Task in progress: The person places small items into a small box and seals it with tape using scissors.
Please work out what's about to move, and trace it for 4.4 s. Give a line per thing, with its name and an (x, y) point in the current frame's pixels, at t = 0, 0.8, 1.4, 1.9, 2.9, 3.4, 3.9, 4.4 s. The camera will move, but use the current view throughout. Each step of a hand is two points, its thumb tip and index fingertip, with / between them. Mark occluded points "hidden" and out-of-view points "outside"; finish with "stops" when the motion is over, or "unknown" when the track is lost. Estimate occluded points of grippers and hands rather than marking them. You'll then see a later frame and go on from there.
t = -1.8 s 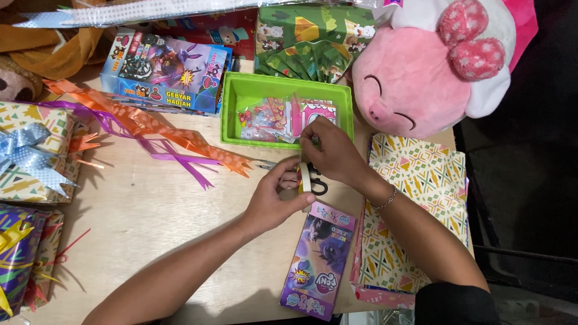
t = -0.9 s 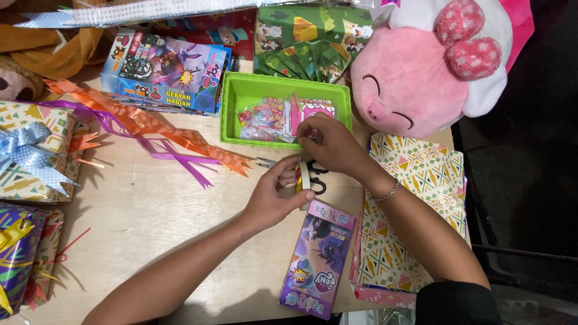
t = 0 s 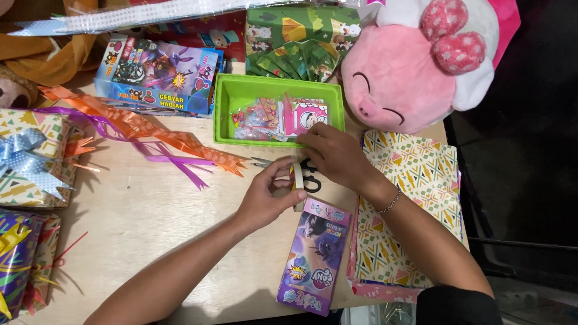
roll of clear tape: (296, 177) (297, 178) (298, 179) (298, 180) (298, 180) (299, 181) (302, 187) (302, 200)
black-handled scissors: (289, 168) (313, 172) (339, 165) (323, 165) (316, 163) (317, 164) (316, 166) (322, 164)
left hand: (307, 196)/(294, 161) (306, 199)/(295, 161) (306, 198)/(294, 161) (306, 199)/(294, 161) (306, 200)/(294, 161) (308, 201)/(297, 162) (309, 211)/(300, 170) (310, 224)/(310, 176)
right hand: (303, 147)/(295, 140) (323, 185)/(324, 173) (362, 182)/(349, 162) (342, 180)/(323, 164) (332, 176)/(317, 161) (331, 177)/(316, 163) (329, 185)/(319, 162) (333, 180)/(322, 163)

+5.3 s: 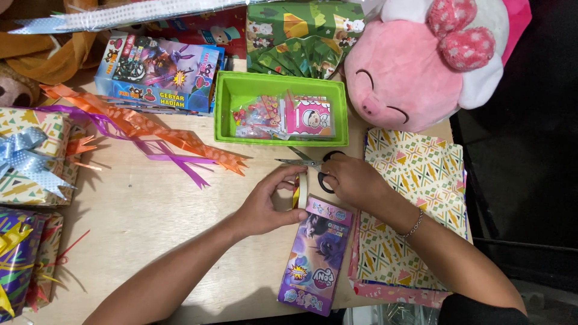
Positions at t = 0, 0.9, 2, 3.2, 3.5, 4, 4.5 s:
roll of clear tape: (301, 191) (304, 192) (310, 174) stops
left hand: (308, 217)/(305, 168) (314, 215)/(307, 169) (321, 198)/(303, 159) (314, 195)/(299, 156) (316, 198)/(299, 153) (318, 196)/(299, 150) (318, 193)/(302, 154)
right hand: (326, 178)/(324, 174) (310, 165)/(304, 162) (308, 140)/(307, 143) (305, 134)/(304, 139) (312, 134)/(309, 140) (314, 135)/(311, 141) (308, 135)/(304, 138)

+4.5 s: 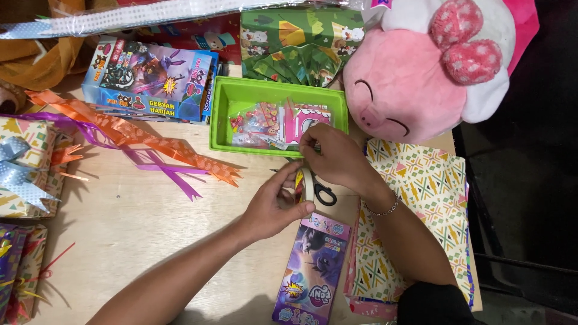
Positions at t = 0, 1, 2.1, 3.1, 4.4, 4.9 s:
black-handled scissors: (308, 176) (308, 176) (308, 176) (308, 176) (349, 179) (330, 176)
right hand: (305, 148)/(301, 150) (304, 143)/(300, 141) (318, 162)/(305, 157) (314, 167)/(312, 164) (373, 196)/(356, 176) (348, 193)/(331, 173)

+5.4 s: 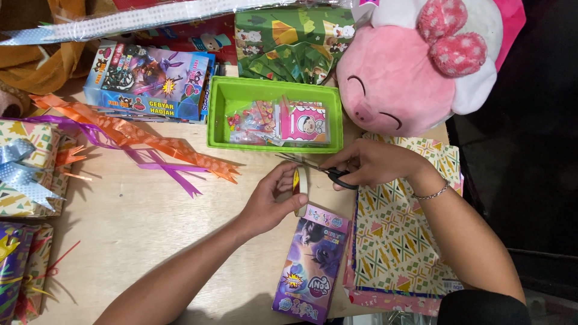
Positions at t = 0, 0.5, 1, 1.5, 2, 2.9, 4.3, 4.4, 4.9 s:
roll of clear tape: (301, 185) (300, 186) (300, 185) (300, 186) (302, 194) (300, 192) (313, 190) (313, 189) (310, 182)
black-handled scissors: (320, 169) (318, 168) (318, 168) (319, 168) (315, 174) (306, 170) stops
left hand: (307, 201)/(298, 167) (307, 200)/(300, 166) (308, 201)/(300, 167) (307, 201)/(300, 168) (310, 215)/(305, 173) (309, 210)/(302, 170) (322, 216)/(310, 173) (322, 212)/(309, 169) (321, 204)/(306, 165)
right hand: (336, 186)/(322, 167) (334, 186)/(320, 168) (334, 185)/(320, 166) (335, 187)/(319, 167) (327, 195)/(320, 168) (319, 184)/(320, 182) (318, 155)/(323, 157) (317, 153)/(322, 155) (308, 147)/(314, 150)

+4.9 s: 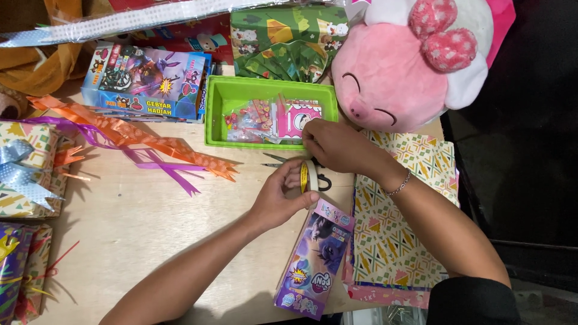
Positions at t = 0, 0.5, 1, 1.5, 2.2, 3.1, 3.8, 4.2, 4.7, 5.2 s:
black-handled scissors: (300, 166) (300, 166) (300, 166) (300, 166) (300, 166) (300, 166) (300, 166) (306, 165) (356, 165) (337, 163)
left hand: (319, 199)/(304, 162) (320, 196)/(305, 160) (317, 195)/(303, 161) (315, 194)/(302, 160) (312, 190)/(302, 157) stops
right hand: (305, 143)/(312, 146) (303, 141)/(310, 148) (303, 140)/(307, 147) (315, 146)/(302, 145) (319, 211)/(317, 206) (313, 157)/(300, 145) (319, 177)/(317, 166) (325, 181)/(321, 166) (376, 178)/(358, 161) (353, 176)/(336, 162)

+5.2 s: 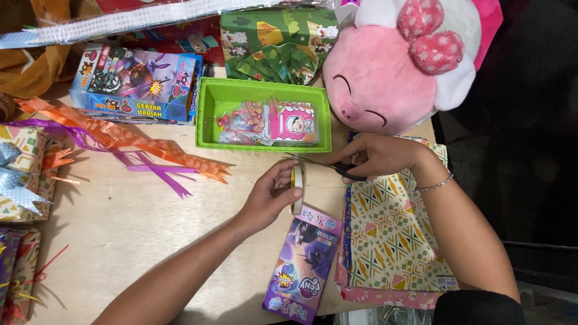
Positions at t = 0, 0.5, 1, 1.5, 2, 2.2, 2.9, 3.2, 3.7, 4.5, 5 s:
roll of clear tape: (297, 185) (297, 185) (297, 186) (296, 187) (282, 200) (261, 197) (250, 192) (287, 191) (311, 178) (299, 197) (299, 197)
black-handled scissors: (329, 165) (320, 164) (316, 164) (314, 164) (313, 174) (300, 178) (279, 175) (305, 171) (319, 170) (309, 192) (309, 192)
purple My Little Pony box: (302, 264) (302, 264) (302, 264) (302, 264) (302, 264) (302, 264) (302, 264) (302, 264) (298, 250) (296, 257) (267, 257)
left hand: (302, 192)/(296, 163) (302, 192)/(297, 163) (302, 192)/(297, 163) (302, 193)/(297, 163) (294, 211)/(289, 173) (279, 213)/(266, 174) (267, 203)/(248, 163) (299, 204)/(288, 169) (321, 186)/(307, 179) (291, 243)/(291, 218) (259, 252)/(256, 213)
right hand: (344, 179)/(327, 164) (335, 178)/(318, 161) (330, 179)/(314, 164) (330, 181)/(313, 165) (331, 190)/(314, 171) (313, 199)/(305, 174) (293, 189)/(299, 181) (320, 181)/(321, 175) (337, 178)/(333, 170) (314, 248)/(334, 222) (283, 252)/(288, 221)

